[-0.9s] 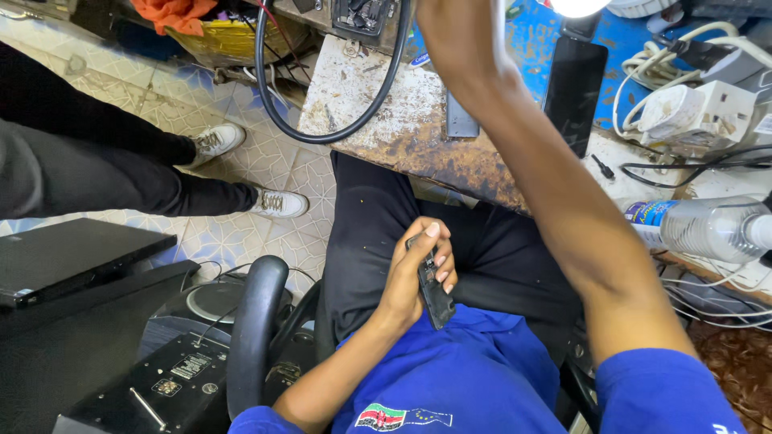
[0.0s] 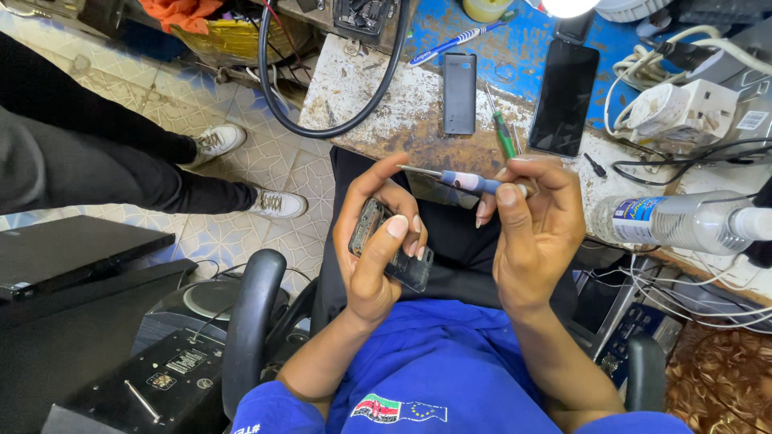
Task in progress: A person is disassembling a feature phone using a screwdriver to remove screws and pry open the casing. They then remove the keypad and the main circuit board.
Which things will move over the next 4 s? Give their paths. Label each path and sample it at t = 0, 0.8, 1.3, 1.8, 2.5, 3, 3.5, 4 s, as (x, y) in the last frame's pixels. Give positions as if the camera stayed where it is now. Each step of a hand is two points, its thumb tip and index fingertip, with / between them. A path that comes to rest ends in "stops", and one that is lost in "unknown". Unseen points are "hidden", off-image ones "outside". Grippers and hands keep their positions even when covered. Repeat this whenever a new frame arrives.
black feature phone: (390, 246) (414, 263) (422, 262) (420, 277) (437, 295) (434, 298) (432, 295) (437, 300)
blue-handled screwdriver: (468, 182) (474, 279) (479, 284) (488, 290) (483, 286) (492, 296) (471, 279) (487, 296)
left hand: (402, 226)/(403, 166) (367, 209)/(483, 211) (412, 198)/(482, 241) (456, 217)/(450, 275) (473, 232)/(460, 284) (475, 240)/(457, 287) (474, 236)/(460, 283) (489, 258)/(500, 235)
right hand: (506, 194)/(516, 177) (482, 301)/(470, 262) (489, 308)/(477, 270) (489, 317)/(472, 278) (487, 300)/(474, 303) (484, 311)/(478, 296) (491, 297)/(478, 285) (502, 312)/(508, 317)

